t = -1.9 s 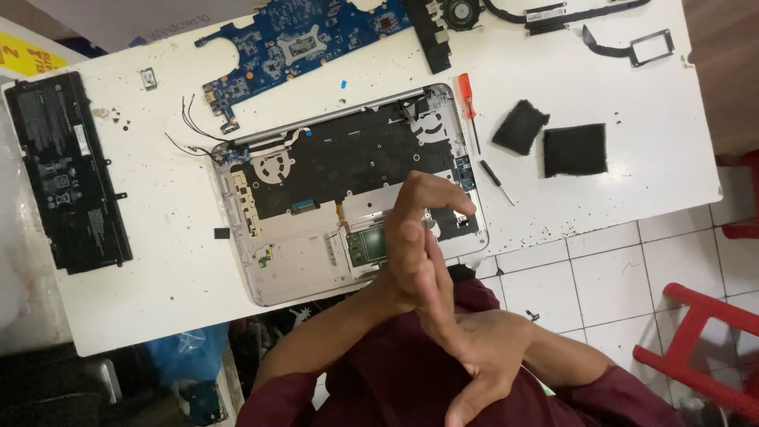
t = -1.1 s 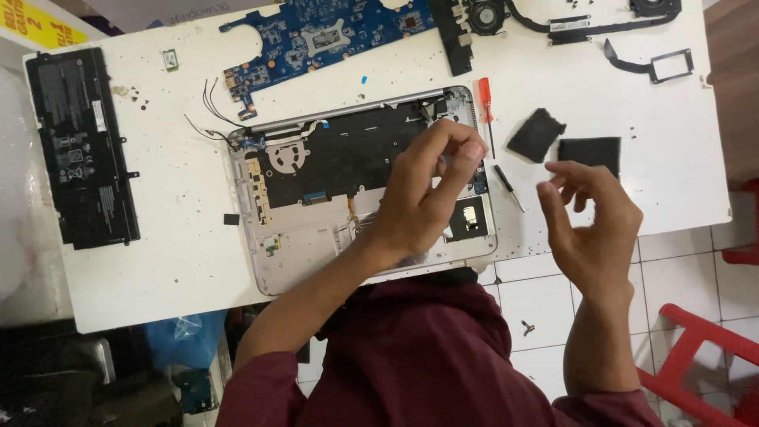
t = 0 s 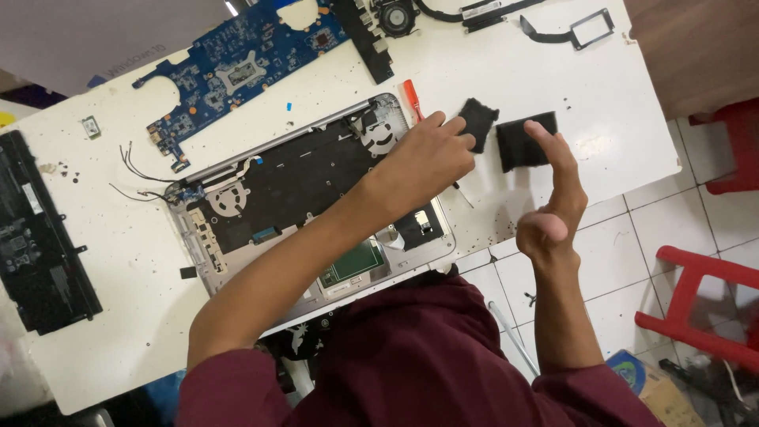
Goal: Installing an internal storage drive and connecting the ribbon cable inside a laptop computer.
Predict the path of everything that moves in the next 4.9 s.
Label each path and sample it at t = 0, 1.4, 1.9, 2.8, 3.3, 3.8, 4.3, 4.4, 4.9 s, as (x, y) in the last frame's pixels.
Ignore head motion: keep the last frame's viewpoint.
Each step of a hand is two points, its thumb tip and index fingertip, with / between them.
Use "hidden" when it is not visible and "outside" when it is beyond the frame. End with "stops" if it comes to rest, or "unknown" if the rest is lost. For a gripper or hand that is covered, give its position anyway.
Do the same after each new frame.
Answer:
small black-handled screwdriver: (459, 190) (628, 120) (633, 121) (629, 122) (583, 161) (554, 171) (508, 195) (496, 200) (473, 226)
tiny screw: (565, 98) hidden hidden hidden (552, 127) (520, 141) (478, 167) (464, 175) (427, 210)
left hand: (454, 163)/(454, 168) (570, 96)/(568, 101) (561, 86)/(558, 98) (590, 90)/(587, 99) (535, 114)/(540, 120) (512, 142)/(518, 146) (478, 169)/(477, 172) (465, 177)/(463, 183) (427, 208)/(430, 208)
right hand: (565, 253)/(535, 129) (622, 126)/(617, 114) (630, 127)/(618, 118) (626, 130)/(614, 119) (596, 165)/(574, 153) (565, 175)/(551, 162) (513, 190)/(505, 182) (499, 197)/(496, 187) (470, 226)/(471, 214)

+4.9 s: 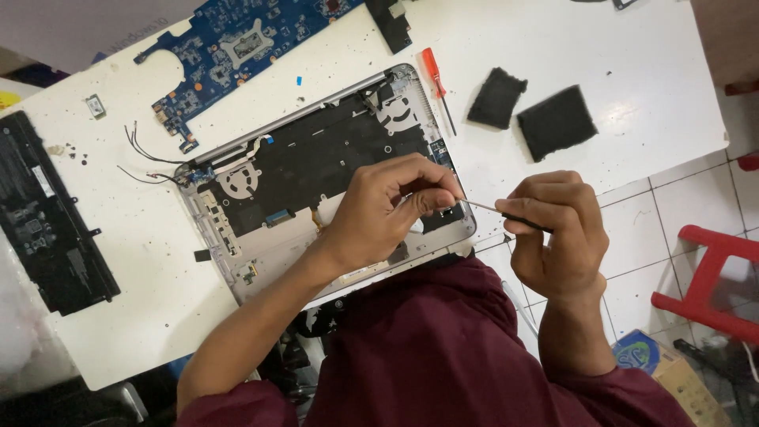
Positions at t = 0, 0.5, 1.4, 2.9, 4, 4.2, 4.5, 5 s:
small black-handled screwdriver: (506, 215) (478, 221) (419, 211) (405, 206) (395, 212) hidden hidden hidden
tiny screw: (459, 198) (438, 209) hidden hidden hidden hidden hidden hidden
left hand: (457, 195)/(461, 194) (433, 199)/(437, 198) (401, 202)/(401, 202) (394, 204)/(393, 205) (394, 255)/(389, 229) (386, 259)/(383, 254) stops
right hand: (505, 215)/(504, 201) (473, 216)/(469, 206) (404, 211)/(403, 199) (401, 208)/(390, 213) (395, 210)/(387, 220) (406, 207)/(389, 223) (397, 211)/(387, 223) (381, 223)/(390, 224)

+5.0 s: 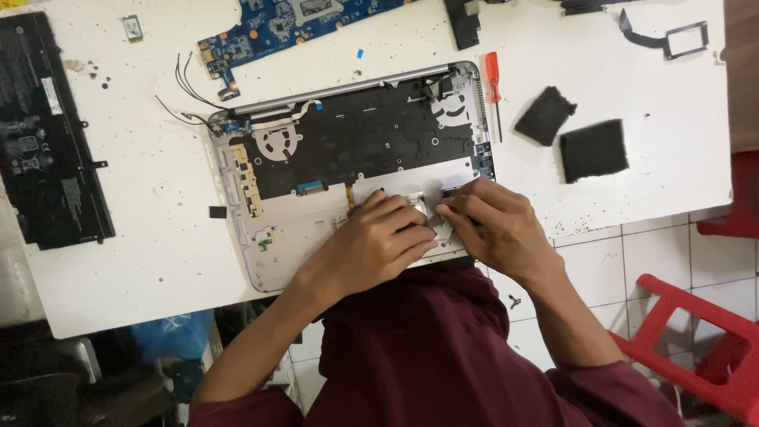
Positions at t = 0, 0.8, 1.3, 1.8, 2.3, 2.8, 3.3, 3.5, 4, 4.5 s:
left hand: (438, 244)/(430, 239) (476, 218)/(479, 212) (465, 204)/(465, 225) (461, 215)/(460, 194) (450, 226)/(439, 205) (434, 237)/(430, 235) (437, 237)/(433, 231) (438, 236)/(438, 227) (442, 233)/(437, 224) (438, 236)/(430, 234)
right hand: (438, 211)/(445, 213) (459, 210)/(456, 208) (453, 210)/(456, 196) (449, 210)/(452, 207) (459, 208)/(457, 205) (456, 208)/(450, 206) (463, 203)/(445, 203) (455, 205)/(443, 211) (440, 205)/(454, 207) (448, 207)/(447, 205)

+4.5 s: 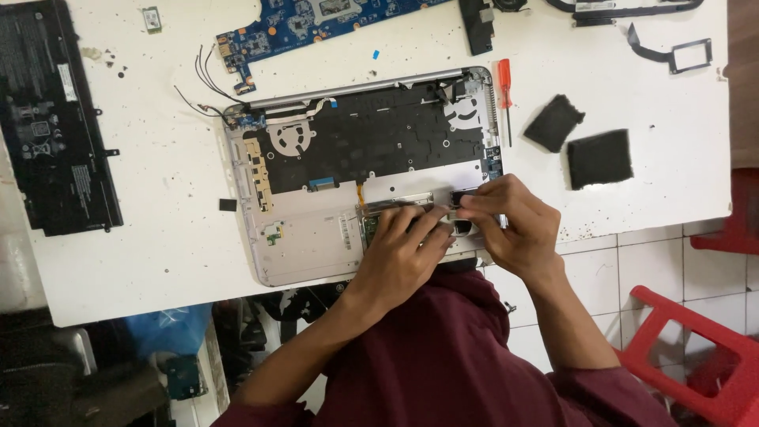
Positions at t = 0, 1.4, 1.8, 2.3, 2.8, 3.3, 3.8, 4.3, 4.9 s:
left hand: (451, 235)/(444, 233) (457, 240)/(451, 227) (459, 241)/(453, 230) (461, 250)/(456, 241) (467, 267)/(462, 259) (466, 223)/(463, 195) (474, 194)/(475, 207) stops
right hand: (463, 207)/(463, 205) (486, 198)/(470, 202) (478, 193)/(466, 198) (477, 191)/(464, 200) (451, 216)/(448, 219) (450, 213)/(457, 212) (467, 199)/(469, 203) (467, 207)/(473, 202) (462, 208)/(470, 202)

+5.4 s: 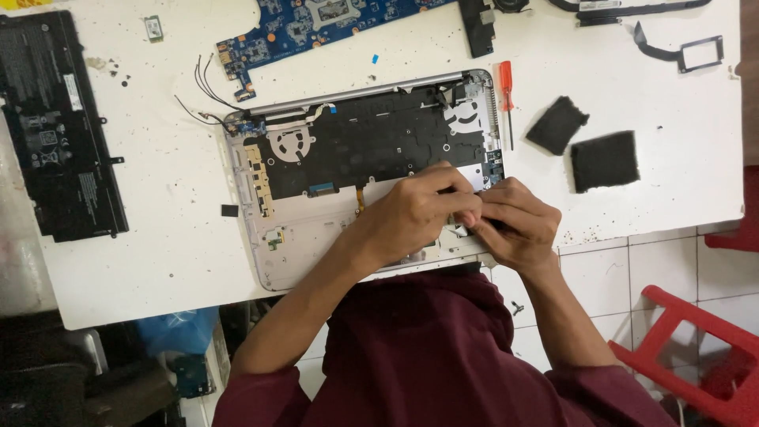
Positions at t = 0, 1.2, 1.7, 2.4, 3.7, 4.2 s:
small black-handled screwdriver: hidden hidden hidden (554, 195) (557, 198) (525, 208)
left hand: (469, 202)/(477, 221) (479, 209)/(487, 212) (481, 213)/(486, 210) (501, 243)/(492, 204) (488, 242)/(490, 239) (463, 245)/(458, 247)
right hand: (463, 216)/(469, 212) (464, 216)/(473, 220) (471, 213)/(478, 210) (576, 192)/(561, 186) (578, 192)/(562, 189) (523, 211)/(517, 203)

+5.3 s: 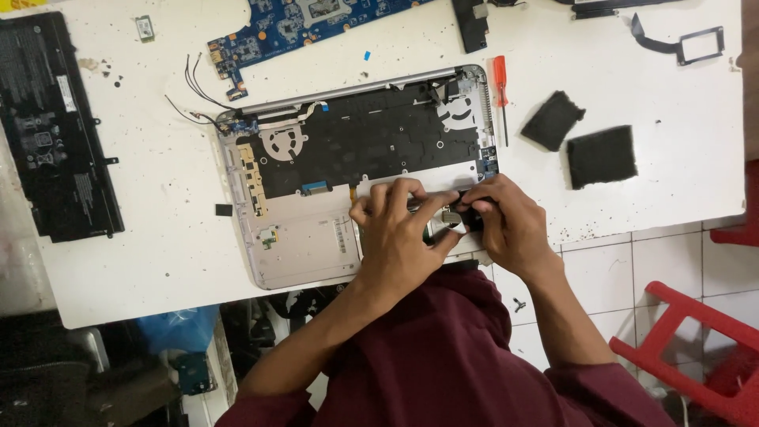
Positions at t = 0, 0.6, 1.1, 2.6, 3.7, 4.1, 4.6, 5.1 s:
small black-handled screwdriver: (472, 202) hidden hidden (639, 212) (476, 198) (457, 205) hidden hidden
left hand: (458, 233)/(451, 201) (461, 231)/(445, 205) (459, 231)/(448, 202) (483, 237)/(470, 195) (444, 229)/(443, 232) (450, 236)/(440, 231) (463, 226)/(468, 221) (479, 228)/(478, 221)
right hand: (475, 199)/(461, 198) (452, 213)/(450, 214) (454, 208)/(450, 209) (689, 212)/(658, 208) (473, 192)/(464, 192) (445, 208)/(448, 207) (462, 205)/(445, 219) (464, 222)/(461, 217)

